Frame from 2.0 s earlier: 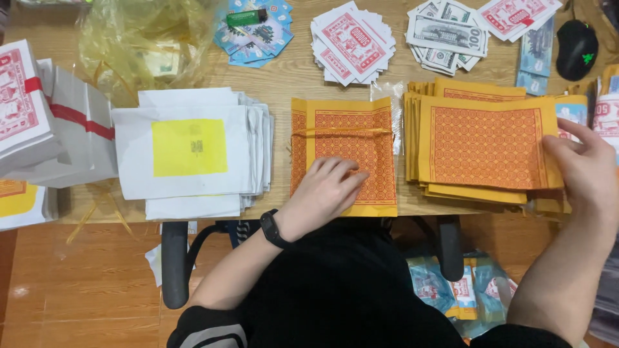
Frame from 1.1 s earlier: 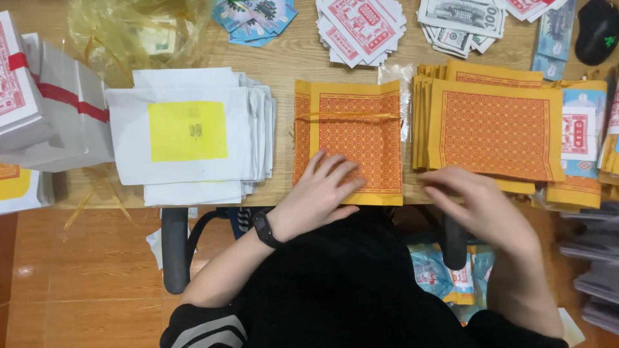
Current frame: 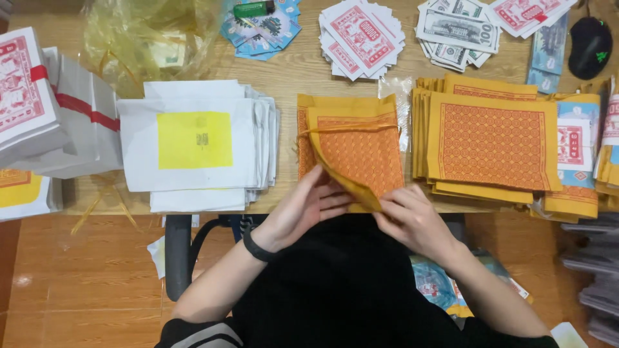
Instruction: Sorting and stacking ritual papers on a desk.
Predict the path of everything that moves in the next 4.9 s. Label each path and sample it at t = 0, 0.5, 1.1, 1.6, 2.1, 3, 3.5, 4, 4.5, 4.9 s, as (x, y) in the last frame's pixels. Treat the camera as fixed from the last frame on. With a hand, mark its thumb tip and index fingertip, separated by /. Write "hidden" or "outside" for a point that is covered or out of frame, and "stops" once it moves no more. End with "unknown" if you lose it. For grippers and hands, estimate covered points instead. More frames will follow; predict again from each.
orange patterned paper batch: (356, 159) (357, 225) (403, 130) (366, 122) (361, 135) (358, 133) (358, 134) (368, 117) (329, 120) (327, 126)
thin set of orange patterned papers: hidden hidden hidden hidden hidden hidden hidden (401, 122) (521, 123) (495, 132)
left hand: (318, 166)/(343, 169) (334, 218)/(337, 194) (359, 164)/(352, 119) (375, 150)/(374, 134) (377, 153)/(375, 138) (379, 152)/(368, 121) (380, 151)/(368, 112) (376, 149)/(369, 139) (313, 120)/(318, 117) (317, 122)/(322, 116)
right hand: (373, 214)/(375, 210) (412, 207)/(400, 193) (416, 155)/(416, 131) (363, 170)/(387, 103) (367, 171)/(373, 118) (366, 170)/(369, 119) (367, 171)/(371, 118) (387, 170)/(394, 120) (558, 127)/(564, 110) (535, 129)/(527, 104)

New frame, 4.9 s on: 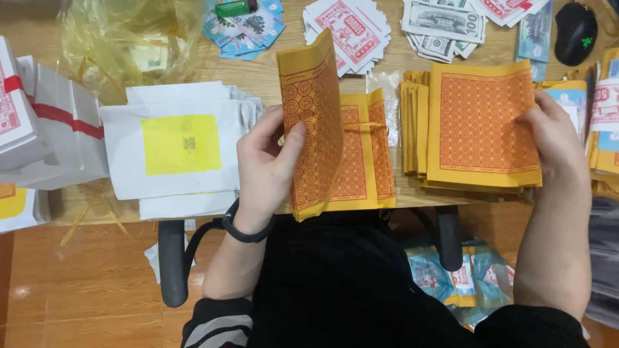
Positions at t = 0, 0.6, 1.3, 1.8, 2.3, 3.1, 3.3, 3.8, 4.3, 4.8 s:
orange patterned paper batch: (312, 128) (422, 136) (496, 126) (491, 131) stops
thin set of orange patterned papers: (483, 124) (505, 101) hidden hidden hidden hidden hidden hidden hidden hidden
orange patterned paper batch: (350, 159) (350, 159) (350, 159) (350, 159) (350, 159) (324, 151) (321, 149) (342, 186) (353, 190) (316, 144)
left hand: (302, 124)/(307, 117) (425, 180)/(442, 166) (415, 146)/(431, 132) (407, 157)/(428, 135) (407, 177)/(427, 149) (335, 216)/(334, 168) (335, 209)/(330, 165) (352, 248)/(363, 217) (324, 185)/(317, 153) (312, 181)/(290, 128)
right hand: (522, 120)/(513, 95) (491, 136)/(464, 125) (554, 140)/(556, 114) (550, 146)/(565, 119) (557, 140)/(581, 122) (377, 185)/(376, 148) (385, 166)/(374, 143) (375, 179)/(366, 165) (389, 181)/(385, 151) (350, 185)/(342, 151)

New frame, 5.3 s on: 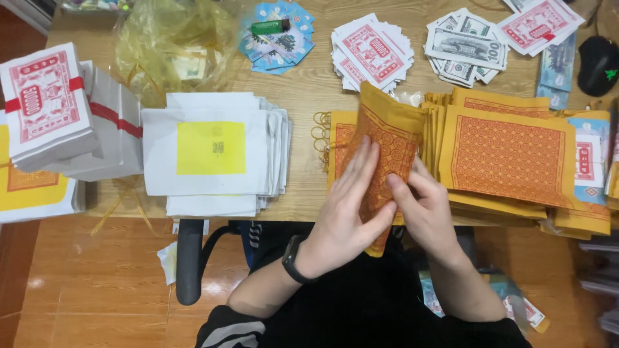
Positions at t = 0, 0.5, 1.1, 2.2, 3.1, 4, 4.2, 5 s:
orange patterned paper batch: (385, 164) (386, 168) (383, 168) (368, 169) (334, 144) (509, 147) (511, 149) (506, 158)
thin set of orange patterned papers: hidden hidden hidden (393, 172) (506, 153) (512, 97) (512, 97) hidden
orange patterned paper bundle: (346, 155) (346, 155) (346, 155) (346, 155) (346, 155) (346, 155) (346, 155) (383, 153)
left hand: (395, 205)/(375, 145) (392, 183)/(378, 133) (383, 179)/(374, 134) (367, 173)/(364, 132) (295, 145)/(303, 117) (475, 167)/(486, 160) (473, 180)/(486, 169) (392, 216)/(394, 182)
right hand: (390, 177)/(379, 173) (387, 164)/(385, 137) (383, 163)/(383, 132) (387, 167)/(394, 148) (551, 140)/(544, 136) (573, 151)/(584, 129) (577, 152)/(589, 131) (408, 192)/(420, 159)

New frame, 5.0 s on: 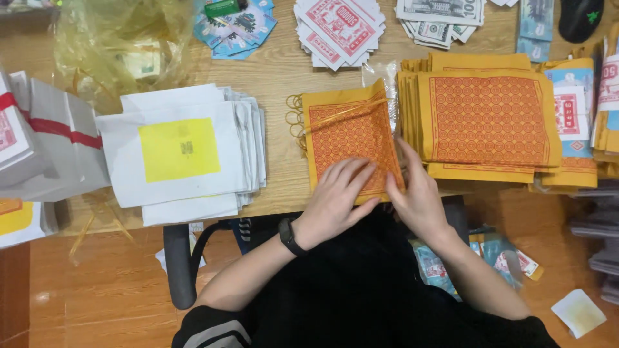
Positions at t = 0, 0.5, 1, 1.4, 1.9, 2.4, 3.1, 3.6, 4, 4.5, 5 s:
orange patterned paper bundle: (352, 143) (388, 125) (468, 163) (428, 175) (372, 112) (320, 137) (322, 157) (317, 149) (321, 147) stops
yellow plastic strap loop: (345, 113) (335, 90) (271, 96) (97, 308) hidden hidden hidden hidden hidden hidden hidden
left hand: (376, 201)/(374, 166) (308, 140)/(304, 114) (214, 146)/(203, 128) (36, 295)/(45, 280) (310, 218)/(320, 178) (333, 139)/(329, 109) (344, 152)/(328, 120) (353, 162)/(336, 123) stops
right hand: (389, 174)/(398, 138) (455, 122)/(445, 104) (548, 162)/(543, 142) (514, 159)/(493, 110) (429, 180)/(450, 150) (343, 183)/(340, 167) (335, 188)/(359, 113) (355, 180)/(371, 115) (358, 179)/(373, 114) (361, 178)/(374, 116) (374, 171)/(374, 118)

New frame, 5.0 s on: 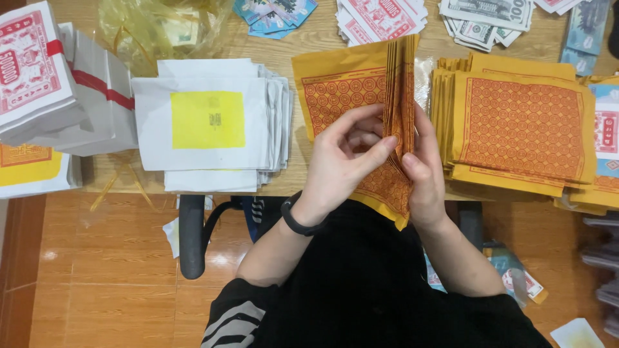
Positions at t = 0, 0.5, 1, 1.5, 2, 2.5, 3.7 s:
orange patterned paper bundle: (370, 121) (380, 110) (317, 119) (327, 119) (528, 117) (555, 113) (509, 122)
thin set of orange patterned papers: (408, 111) (405, 116) (549, 111) (532, 119) stops
left hand: (394, 142)/(381, 107) (394, 143)/(388, 117) (304, 110)/(307, 101) (317, 110)/(320, 98) (515, 168)/(554, 162) (492, 140)/(502, 137) (498, 146)/(499, 97)
right hand: (410, 158)/(416, 105) (402, 163)/(415, 109) (608, 120)/(604, 112) (596, 114)/(596, 97) outside/(595, 94) (612, 120)/(616, 99) (508, 135)/(533, 94)

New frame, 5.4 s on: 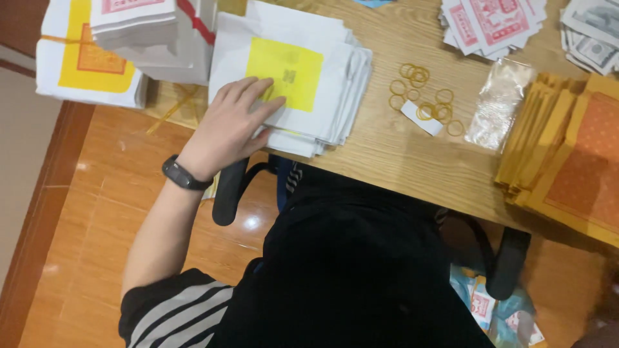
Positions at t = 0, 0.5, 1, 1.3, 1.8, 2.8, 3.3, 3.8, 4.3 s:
orange patterned paper bundle: (585, 159) (583, 137) (581, 118) (582, 138) (539, 123) (521, 117) (565, 187) (554, 152) (558, 196)
white papers with yellow square: (280, 74) (281, 74) (315, 20) (492, 109) (482, 116) (481, 133) (539, 198) (524, 165) (470, 231)
left hand: (268, 128)/(282, 101) (264, 107)/(275, 80) (268, 39)/(271, 47) (442, 91)/(448, 82) (447, 93)/(444, 103) (450, 109)/(444, 86) (461, 170)/(465, 145) (449, 148)/(445, 150) (444, 186)/(484, 181)

